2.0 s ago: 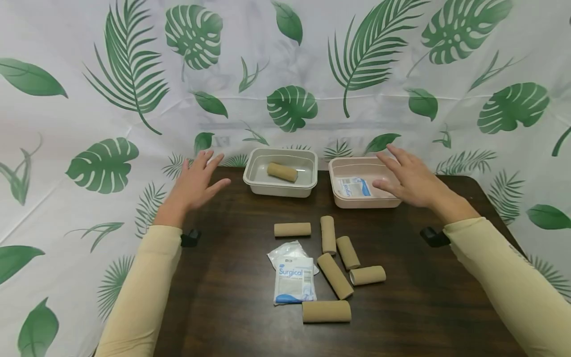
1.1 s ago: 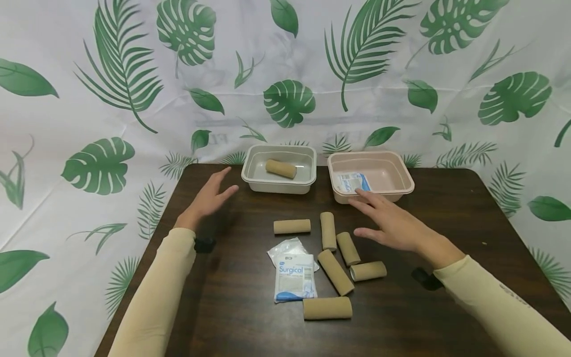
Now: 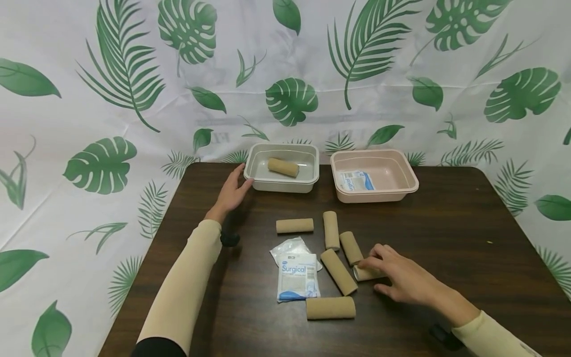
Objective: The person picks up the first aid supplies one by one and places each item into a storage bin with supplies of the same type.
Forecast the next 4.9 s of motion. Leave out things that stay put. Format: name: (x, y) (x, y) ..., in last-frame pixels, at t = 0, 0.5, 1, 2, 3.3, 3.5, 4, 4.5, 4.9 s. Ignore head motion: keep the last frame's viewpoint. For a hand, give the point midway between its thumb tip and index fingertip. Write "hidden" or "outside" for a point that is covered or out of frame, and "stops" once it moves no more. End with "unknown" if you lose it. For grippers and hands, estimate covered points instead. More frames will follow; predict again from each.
tan bandage roll: (368, 272) (366, 273) (362, 271) (322, 202) (294, 173) (295, 176) stops
right hand: (368, 278) (365, 275) (363, 273) (323, 203) (297, 172) (298, 174) (301, 185) (334, 225) (347, 248)

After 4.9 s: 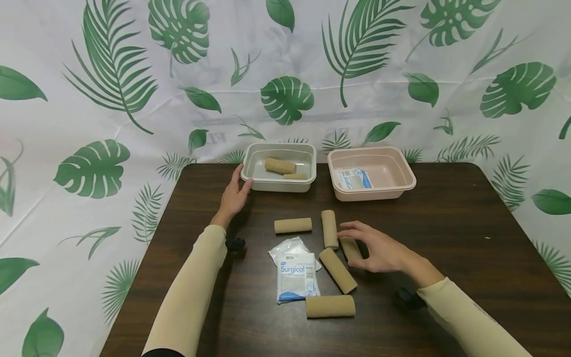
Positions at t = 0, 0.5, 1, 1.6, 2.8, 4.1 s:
short tan bandage roll: (351, 249) (353, 249) (354, 251) (343, 237) (276, 176) hidden
right hand: (346, 248) (353, 252) (354, 253) (346, 239) (279, 177) (278, 181)

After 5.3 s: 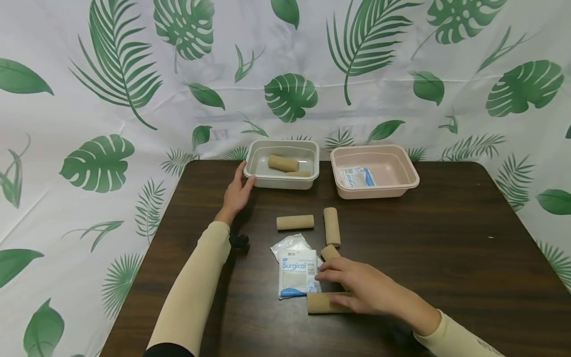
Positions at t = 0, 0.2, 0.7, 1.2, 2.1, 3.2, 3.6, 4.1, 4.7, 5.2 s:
long tan bandage roll: (329, 302) (329, 302) (329, 302) (328, 302) (323, 277) (299, 171) (294, 164) (289, 171) stops
right hand: (325, 289) (329, 302) (332, 308) (331, 305) (329, 280) (306, 175) (299, 166) (296, 170) (302, 172) (311, 174)

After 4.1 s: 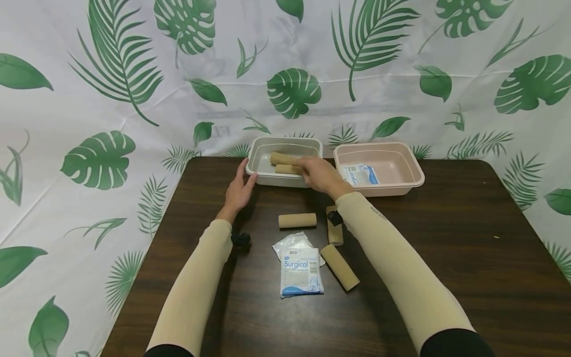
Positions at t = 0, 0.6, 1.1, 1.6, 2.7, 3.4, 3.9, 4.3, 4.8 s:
long tan bandage roll: (340, 267) (340, 267) (340, 267) (340, 267) (343, 268) (344, 265) (340, 239) (315, 204) (305, 168)
right hand: (298, 168) (305, 169) (314, 172) (340, 211) (339, 269) (346, 268) (343, 242) (320, 207) (310, 173)

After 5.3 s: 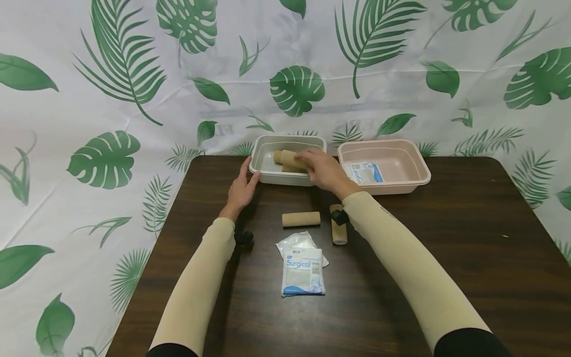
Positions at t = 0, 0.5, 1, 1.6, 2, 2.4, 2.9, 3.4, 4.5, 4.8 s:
tan bandage roll: (301, 219) (301, 219) (301, 219) (301, 219) (300, 219) (300, 219) (300, 220) (294, 214) (274, 154) (275, 155)
right hand: (304, 163) (308, 158) (316, 166) (318, 205) (311, 220) (310, 219) (309, 221) (304, 216) (280, 158) (279, 157)

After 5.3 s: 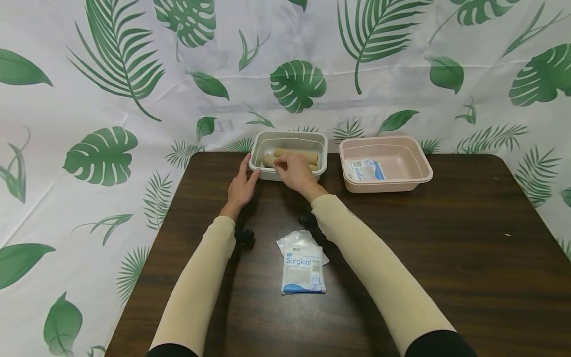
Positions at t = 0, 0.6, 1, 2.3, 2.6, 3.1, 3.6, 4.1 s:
tan bandage roll: (340, 236) (340, 236) (340, 236) (338, 222) (338, 223) (336, 221) (321, 201) (308, 166)
right hand: (278, 165) (302, 180) (329, 207) (337, 224) (338, 226) (334, 225) (318, 207) (307, 171)

